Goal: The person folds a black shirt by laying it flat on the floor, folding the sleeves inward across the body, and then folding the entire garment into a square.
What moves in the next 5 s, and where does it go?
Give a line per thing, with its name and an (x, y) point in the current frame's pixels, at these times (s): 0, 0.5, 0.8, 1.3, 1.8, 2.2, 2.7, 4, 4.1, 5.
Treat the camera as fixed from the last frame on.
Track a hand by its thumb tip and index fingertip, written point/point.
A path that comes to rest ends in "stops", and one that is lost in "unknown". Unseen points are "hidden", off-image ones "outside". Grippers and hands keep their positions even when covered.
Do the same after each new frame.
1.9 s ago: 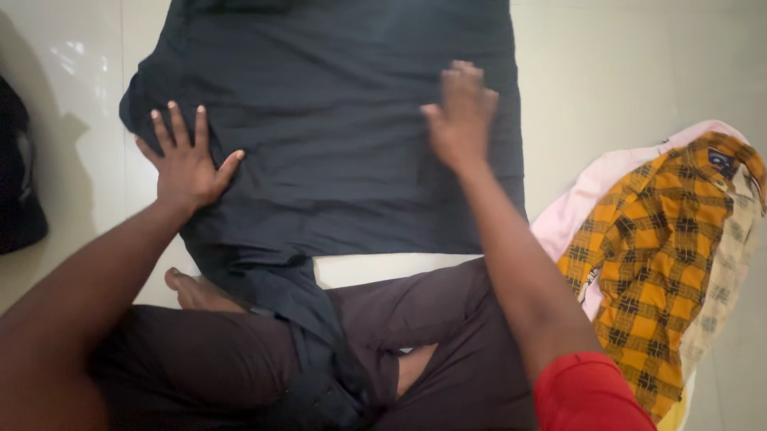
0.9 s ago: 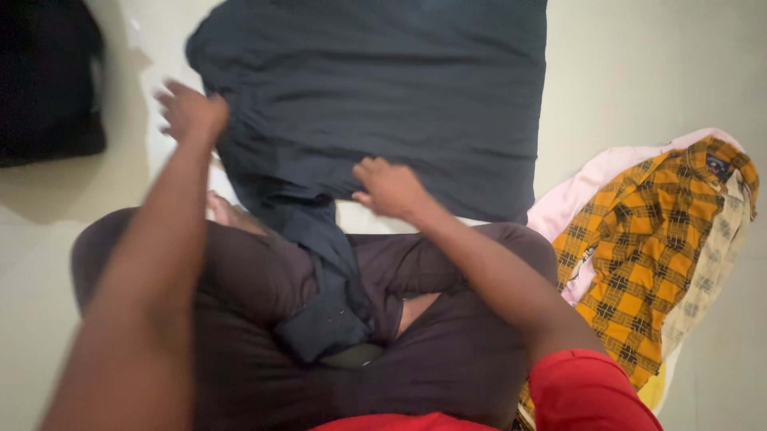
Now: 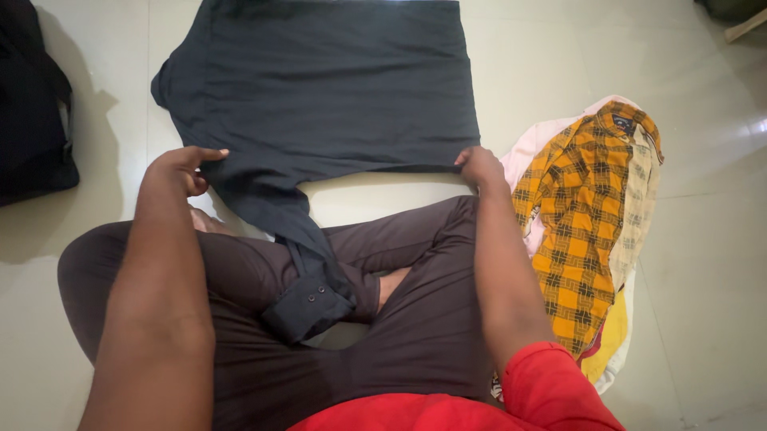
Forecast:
black long-sleeved shirt: (321, 90) (325, 80) (331, 89) (322, 78) (312, 82) (313, 90) (313, 94) (325, 91) (329, 92) (306, 85)
left hand: (222, 154)/(206, 167) (190, 153)/(187, 130) (184, 177)/(200, 168) (197, 141)/(200, 136) (193, 119)/(180, 109) (193, 129)/(185, 127) (187, 131)/(182, 129) (202, 127)/(194, 131) (199, 126)/(189, 123) (287, 127)/(266, 92)
right hand: (471, 172)/(459, 165) (495, 152)/(486, 147) (493, 173)/(480, 175) (491, 127)/(491, 120) (407, 99)/(409, 82) (305, 226)/(300, 221) (468, 111)/(471, 114) (476, 135)/(482, 126) (475, 135)/(481, 125) (363, 124)/(366, 91)

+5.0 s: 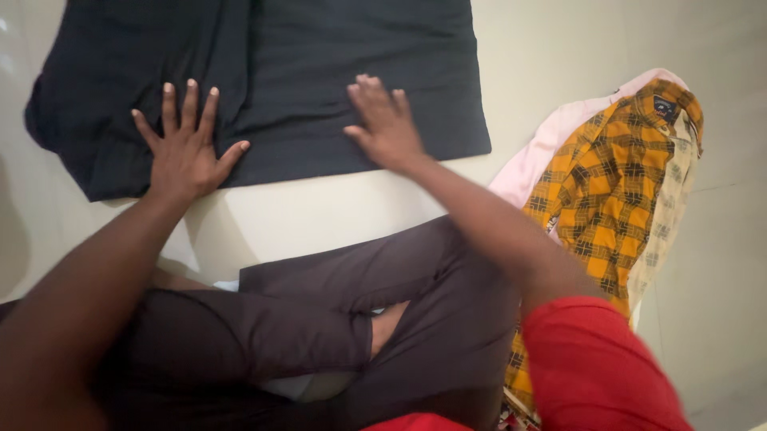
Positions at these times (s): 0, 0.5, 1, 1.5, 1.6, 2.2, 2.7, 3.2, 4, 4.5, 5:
black long-sleeved shirt: (270, 81) (276, 87) (288, 79) (280, 94) (278, 99) (273, 89) (296, 100) (274, 95) (271, 103) (267, 92) (264, 80)
left hand: (246, 145)/(212, 90) (165, 107)/(104, 69) (160, 135)/(118, 99) (145, 207)/(111, 192) (143, 196)/(112, 173) outside (340, 31)/outside (185, 174)/(165, 145) (144, 150)/(140, 133) (187, 172)/(186, 147) (212, 193)/(218, 180)
right hand: (349, 132)/(354, 87) (434, 114)/(450, 79) (441, 126)/(458, 90) (391, 163)/(409, 160) (397, 159)/(416, 156) (381, 131)/(404, 132) (441, 62)/(404, 75) (428, 104)/(427, 100) (468, 106)/(465, 94) (459, 123)/(451, 119) (457, 119)/(457, 109)

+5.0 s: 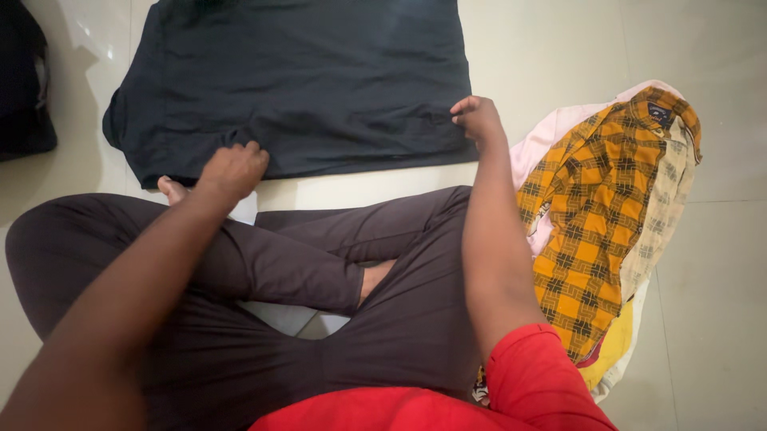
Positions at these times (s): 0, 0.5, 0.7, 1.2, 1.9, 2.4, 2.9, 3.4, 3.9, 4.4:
black long-sleeved shirt: (297, 84) (300, 89) (298, 94) (303, 96) (311, 97) (301, 94) (289, 88) (294, 81) (296, 81) (303, 83)
left hand: (250, 170)/(256, 162) (268, 113)/(254, 89) (266, 109)/(259, 103) (247, 96)/(242, 88) (193, 172)/(171, 149) (298, 121)/(254, 96) (225, 107)/(167, 98) (240, 100)/(183, 88) (212, 98)/(164, 85) (316, 98)/(284, 68)
right hand: (455, 122)/(455, 113) (453, 129)/(457, 117) (453, 132)/(456, 120) (444, 134)/(457, 109) (452, 127)/(468, 106) (402, 160)/(435, 107) (390, 138)/(425, 99) (368, 122)/(374, 86) (406, 116)/(418, 83) (404, 115)/(417, 80)

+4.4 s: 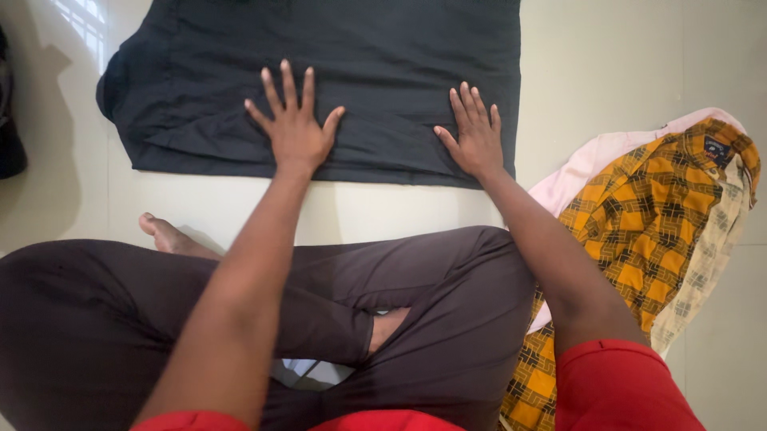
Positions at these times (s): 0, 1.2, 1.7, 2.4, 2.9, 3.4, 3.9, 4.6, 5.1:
black long-sleeved shirt: (321, 84) (315, 115) (317, 118) (319, 121) (318, 112) (320, 116) (333, 153) (324, 155) (325, 158)
left hand: (337, 105)/(300, 65) (244, 127)/(176, 107) (227, 131)/(164, 122) (310, 166)/(268, 107) outside outside (186, 111)/(175, 97) (152, 82)/(151, 76) (160, 93)/(163, 65)
right hand: (436, 129)/(456, 88) (361, 183)/(388, 128) (359, 182)/(385, 129) (454, 108)/(468, 95) (511, 37)/(505, 4) (519, 58)/(513, 49) (516, 157)/(511, 150) (514, 166)/(514, 158) (521, 152)/(536, 140)

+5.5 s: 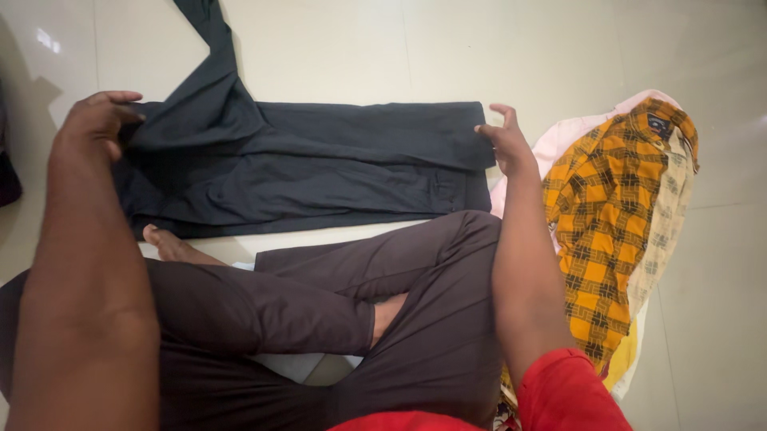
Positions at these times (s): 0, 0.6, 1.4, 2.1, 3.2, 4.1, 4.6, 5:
black long-sleeved shirt: (300, 163) (301, 159) (295, 153) (305, 142) (294, 133) (301, 132) (308, 129) (302, 126)
left hand: (141, 114)/(139, 94) (151, 122)/(140, 90) (105, 104)/(88, 92) (131, 114)/(98, 99) (225, 102)/(182, 77) (187, 90)/(148, 85) (170, 107)/(149, 120) (139, 96)/(124, 96)
right hand: (478, 131)/(492, 108) (464, 122)/(468, 93) (471, 112)/(476, 100) (418, 112)/(430, 82) (417, 89)/(435, 58) (456, 96)/(466, 90) (476, 111)/(496, 111) (478, 110)/(499, 99)

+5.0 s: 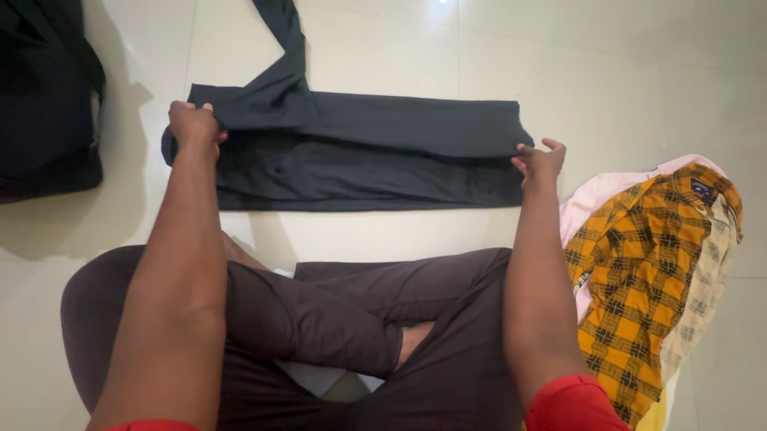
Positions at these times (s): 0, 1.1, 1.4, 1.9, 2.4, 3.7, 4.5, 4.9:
black long-sleeved shirt: (354, 150) (353, 144) (366, 151) (366, 151) (352, 161) (369, 154) (360, 152) (365, 148)
left hand: (211, 110)/(198, 108) (323, 137)/(301, 104) (330, 140)/(300, 104) (297, 175)/(254, 131) (318, 42)/outside (379, 203)/(375, 141) (285, 157)/(246, 122) (280, 163)/(273, 126)
right hand: (523, 150)/(545, 141) (453, 144)/(472, 117) (453, 149)/(485, 128) (410, 196)/(425, 171) (381, 177)/(382, 145) (415, 167)/(400, 146) (474, 202)/(481, 188) (504, 159)/(523, 101)

